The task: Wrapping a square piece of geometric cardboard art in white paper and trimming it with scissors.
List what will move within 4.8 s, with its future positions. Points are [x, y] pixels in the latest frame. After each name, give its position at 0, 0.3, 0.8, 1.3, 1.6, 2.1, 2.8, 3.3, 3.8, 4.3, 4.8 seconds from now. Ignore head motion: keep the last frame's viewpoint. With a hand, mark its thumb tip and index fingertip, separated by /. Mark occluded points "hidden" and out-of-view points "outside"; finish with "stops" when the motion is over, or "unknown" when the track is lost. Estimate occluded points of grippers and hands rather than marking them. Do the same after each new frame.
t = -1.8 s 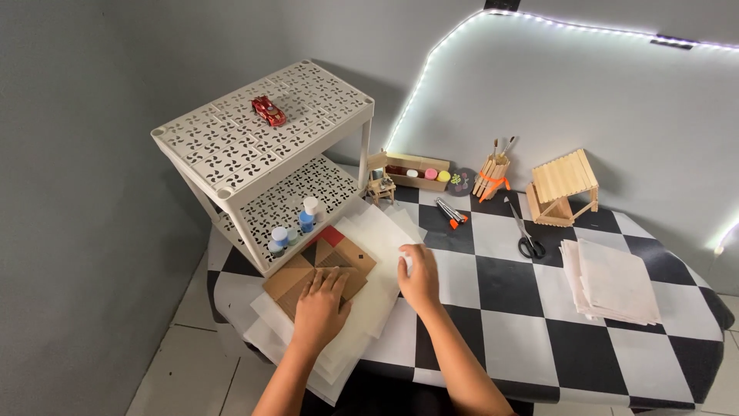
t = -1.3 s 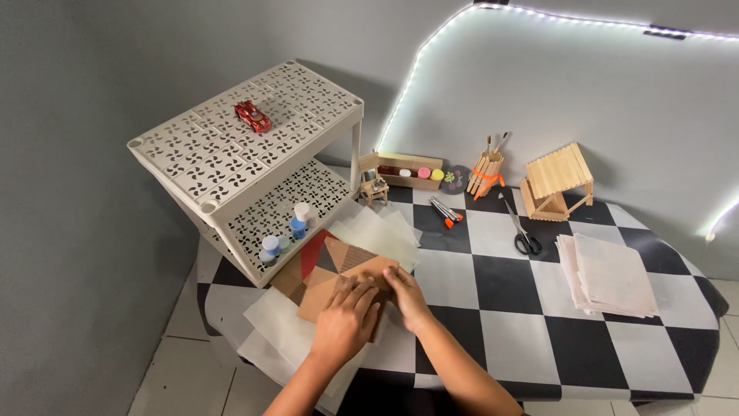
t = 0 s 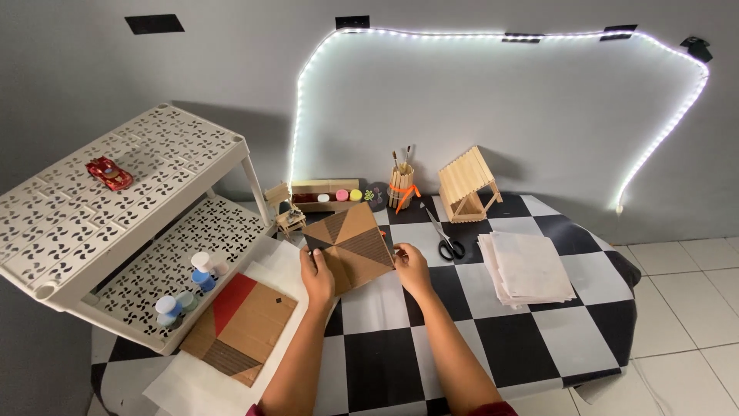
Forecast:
square cardboard art with brown triangle pattern: [348, 247] [337, 243] [342, 247] [362, 261] [360, 260] [367, 252] [368, 250] [374, 252] [356, 239] [353, 249] [382, 253]
orange and silver craft knives: [393, 246] [380, 231] [420, 237] [434, 235] stops
left hand: [313, 250]/[316, 244] [306, 255]/[307, 248] [311, 254]/[316, 250] [333, 254]/[333, 245] [339, 257]/[317, 235] [369, 273]/[369, 252] [331, 253]/[338, 253] [338, 258]/[331, 242] [347, 271]/[351, 267] [322, 254]/[332, 250] [343, 259]/[329, 239]
right hand: [395, 257]/[393, 247] [383, 243]/[388, 225] [417, 248]/[429, 244] [403, 248]/[408, 231] [381, 262]/[392, 229] [390, 261]/[399, 229] [395, 242]/[394, 247] [407, 239]/[405, 258] [361, 280]/[353, 270] [384, 254]/[385, 254] [411, 248]/[413, 237]

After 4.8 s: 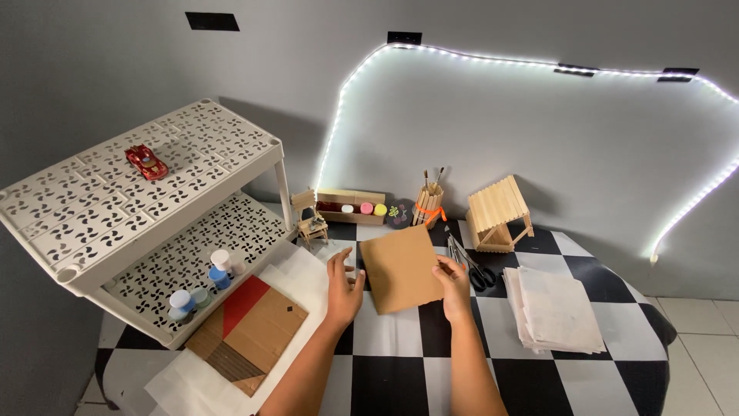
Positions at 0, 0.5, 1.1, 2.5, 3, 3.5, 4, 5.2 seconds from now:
square cardboard art with brown triangle pattern: [401, 269] [375, 252] [390, 282] [406, 282] [403, 304] [394, 301] [384, 343] [384, 343]
white paper sheet: [298, 277] [298, 277] [298, 277] [298, 277] [298, 277] [298, 277] [304, 321] [289, 335]
left hand: [362, 271]/[350, 249] [359, 277]/[370, 268] [347, 258]/[350, 269] [394, 308]/[393, 300] [388, 322]/[392, 309] [307, 385]/[293, 341] [287, 364]/[280, 356] [257, 351]/[263, 354]
right hand: [431, 267]/[434, 257] [371, 296]/[371, 283] [415, 265]/[421, 252] [407, 280]/[421, 275] [408, 282]/[423, 274] [411, 283]/[421, 268] [337, 338]/[336, 335] [333, 317]/[339, 313]

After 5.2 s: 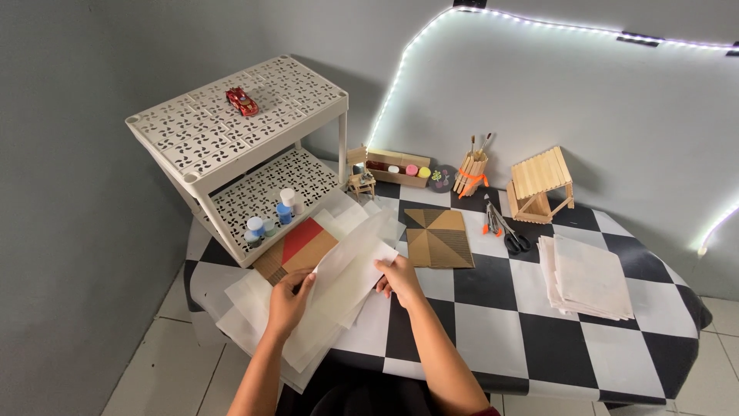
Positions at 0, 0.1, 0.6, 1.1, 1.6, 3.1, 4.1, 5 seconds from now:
white paper sheet: [360, 281] [364, 280] [398, 295] [397, 291] [400, 299] [416, 292] [402, 285] [354, 277]
white paper sheet: [341, 263] [340, 261] [347, 243] [349, 251] [370, 255] [358, 244] [358, 244] [339, 228]
left hand: [314, 272]/[317, 278] [312, 273]/[315, 278] [312, 273]/[314, 277] [314, 277]/[314, 277] [344, 286]/[344, 276] [364, 318]/[371, 280] [324, 305]/[318, 269] [302, 281]/[303, 249]
right hand: [375, 262]/[379, 262] [379, 266]/[381, 262] [435, 248]/[444, 246] [414, 261]/[423, 258] [429, 267]/[417, 267] [440, 293]/[434, 275] [413, 294]/[411, 286] [354, 290]/[352, 280]

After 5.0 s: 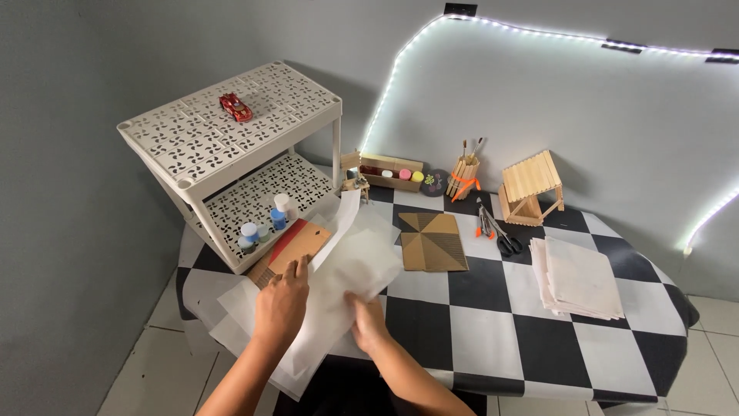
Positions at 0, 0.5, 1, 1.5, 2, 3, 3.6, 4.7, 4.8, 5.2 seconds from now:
square cardboard art with brown triangle pattern: [433, 242] [433, 242] [433, 242] [433, 242] [433, 242] [433, 242] hidden [507, 153] [499, 154] [446, 181]
white paper sheet: hidden hidden hidden [373, 269] [366, 266] [444, 275] [422, 248] [404, 214] [406, 217] [415, 231]
white paper sheet: [335, 233] [359, 250] [359, 250] [350, 254] [347, 246] [348, 233] [348, 233] hidden hidden hidden
left hand: [298, 287]/[300, 255] [306, 304]/[315, 275] [346, 307]/[340, 275] [323, 294]/[333, 282] [327, 297]/[329, 271] [342, 303]/[342, 276] [413, 241]/[406, 231] [382, 204]/[383, 201] [387, 203]/[388, 201] [383, 215]/[385, 214]
right hand: [350, 295]/[349, 286] [356, 284]/[351, 294] [395, 263]/[395, 263] [388, 249]/[387, 247] [353, 286]/[354, 284] [494, 263]/[488, 262] [471, 228]/[463, 231] [502, 225]/[522, 223] [491, 224]/[508, 218] [447, 232]/[462, 218]

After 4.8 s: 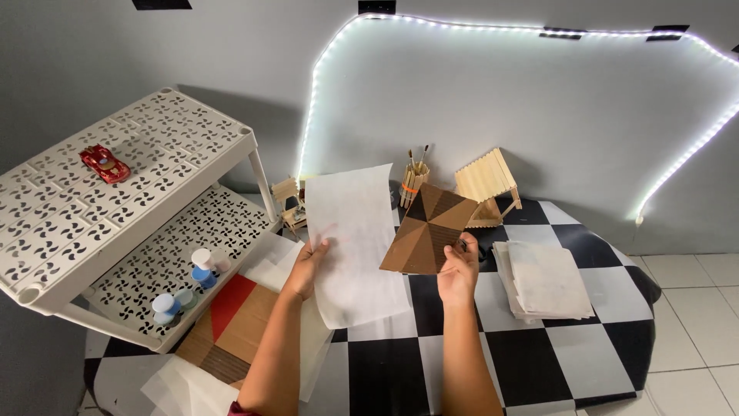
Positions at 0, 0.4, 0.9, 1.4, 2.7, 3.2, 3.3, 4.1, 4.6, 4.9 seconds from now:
square cardboard art with brown triangle pattern: [428, 231] [373, 246] [363, 258] [368, 267] [367, 245] [370, 235] [375, 232] [379, 230] [336, 221] [337, 221]
white paper sheet: [352, 245] [366, 255] [366, 260] [367, 265] [375, 248] [377, 236] [382, 233] [384, 231] [336, 226] [331, 225]
left hand: [327, 235]/[330, 229] [327, 245]/[331, 240] [341, 259]/[341, 244] [346, 267]/[346, 247] [279, 243]/[322, 248] [321, 273]/[324, 263] [294, 253]/[322, 252] [379, 283]/[367, 256] [337, 252]/[324, 242] [337, 252]/[325, 242]
right hand: [444, 245]/[461, 236] [400, 256]/[413, 237] [395, 250]/[403, 240] [400, 248]/[401, 250] [410, 249]/[413, 253] [410, 246]/[411, 249] [412, 246]/[411, 248] [401, 245]/[398, 256] [431, 248]/[432, 239] [464, 259]/[468, 250]

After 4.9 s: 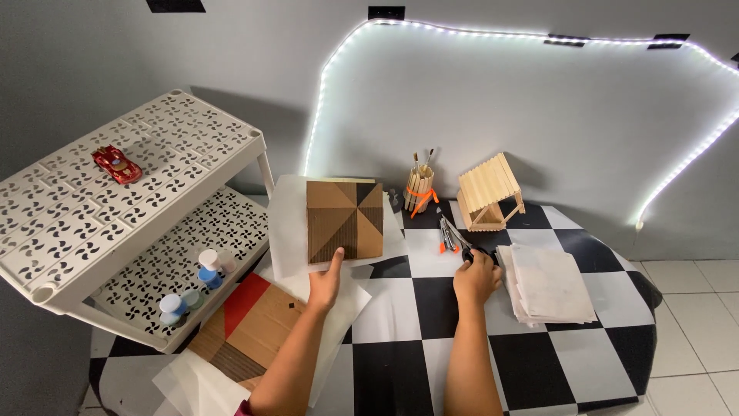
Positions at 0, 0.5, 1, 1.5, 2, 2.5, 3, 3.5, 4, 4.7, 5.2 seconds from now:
square cardboard art with brown triangle pattern: [345, 221] [345, 223] [342, 228] [338, 224] [328, 219] [329, 221] [331, 223] [331, 223] [333, 222] [357, 283] [375, 274]
black-handled scissors: [466, 245] [469, 262] [442, 265] [370, 324] [385, 311] [381, 307] [382, 307] [383, 308] [390, 313] [453, 256] [428, 259]
white paper sheet: [335, 225] [334, 226] [334, 228] [331, 226] [324, 228] [325, 228] [326, 230] [326, 230] [327, 229] [367, 279] [374, 282]
left hand: [341, 252]/[328, 242] [337, 252]/[322, 240] [336, 255]/[330, 241] [330, 252]/[328, 243] [321, 248]/[326, 242] [321, 250]/[326, 243] [322, 251]/[327, 245] [322, 251]/[327, 246] [323, 251]/[327, 244] [326, 272]/[341, 264] [349, 273]/[355, 263]
right hand: [467, 262]/[471, 252] [462, 275]/[477, 269] [433, 278]/[438, 263] [385, 343]/[365, 336] [395, 326]/[380, 326] [401, 327]/[378, 322] [401, 329]/[378, 322] [404, 328]/[379, 323] [407, 333]/[387, 326] [442, 263]/[445, 250] [398, 275]/[413, 249]

